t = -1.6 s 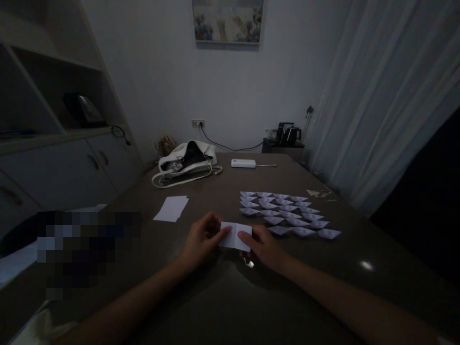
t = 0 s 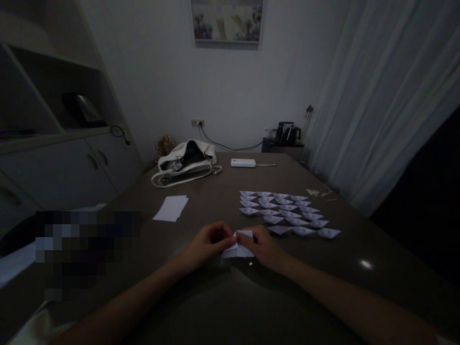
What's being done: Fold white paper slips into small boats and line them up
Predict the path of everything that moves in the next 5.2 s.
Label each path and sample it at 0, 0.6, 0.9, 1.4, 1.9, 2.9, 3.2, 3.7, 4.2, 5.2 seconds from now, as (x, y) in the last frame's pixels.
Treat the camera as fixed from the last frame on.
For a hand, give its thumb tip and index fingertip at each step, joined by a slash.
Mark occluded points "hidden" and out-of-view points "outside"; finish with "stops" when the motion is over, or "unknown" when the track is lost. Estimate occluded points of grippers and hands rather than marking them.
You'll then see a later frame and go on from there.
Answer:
right hand: (235, 234)/(243, 248) (238, 230)/(245, 248) (237, 232)/(245, 248) (236, 235)/(246, 250) (236, 235)/(247, 250) (237, 235)/(237, 239) (237, 235)/(237, 240) (237, 236)/(237, 240) (237, 236)/(235, 240) (235, 238)/(234, 243)

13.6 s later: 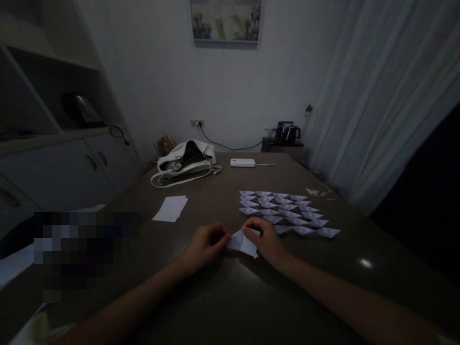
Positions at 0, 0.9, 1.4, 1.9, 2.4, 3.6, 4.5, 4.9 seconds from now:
folded white paper slip: (243, 243) (242, 243) (243, 244) (240, 249) (236, 234) (231, 246) stops
right hand: (242, 228)/(243, 232) (243, 228)/(244, 231) (243, 228)/(243, 232) (238, 234)/(238, 238) (239, 229)/(240, 229) (242, 239)/(235, 237) (243, 243)/(236, 240) (240, 242)/(232, 235)

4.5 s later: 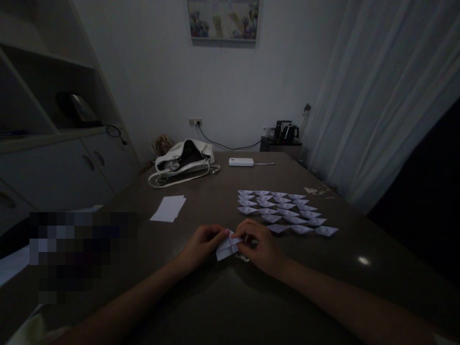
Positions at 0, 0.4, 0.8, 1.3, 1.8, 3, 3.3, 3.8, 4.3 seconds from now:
left hand: (231, 232)/(229, 244) (230, 231)/(227, 243) (229, 229)/(227, 241) (229, 230)/(230, 239) (228, 229)/(229, 237) (230, 233)/(228, 236) (232, 237)/(229, 240) stops
right hand: (241, 243)/(233, 240) (237, 242)/(230, 235) (234, 229)/(237, 243) (232, 234)/(232, 240) (233, 233)/(233, 240) (234, 234)/(232, 241) (234, 236)/(233, 239) (235, 242)/(235, 244) (236, 241)/(236, 244)

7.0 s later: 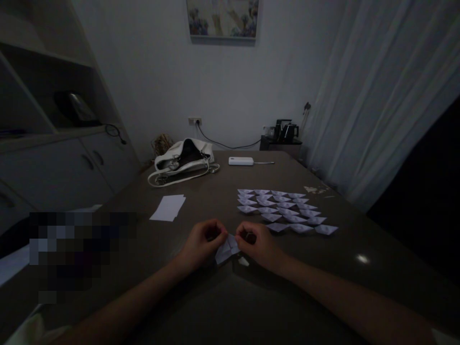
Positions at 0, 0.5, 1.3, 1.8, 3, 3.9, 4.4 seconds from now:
folded white paper slip: (227, 249) (225, 243) (226, 245) (230, 255) (224, 243) (225, 240) (221, 238)
left hand: (229, 233)/(226, 237) (226, 228)/(222, 233) (227, 232)/(224, 235) (232, 239)/(229, 244) (225, 228)/(221, 233) (223, 224)/(218, 228) (221, 223)/(215, 227)
right hand: (236, 239)/(237, 242) (236, 235)/(237, 238) (237, 237)/(237, 240) (236, 242)/(237, 244) (237, 236)/(238, 240) (239, 233)/(240, 238) (238, 227)/(240, 234)

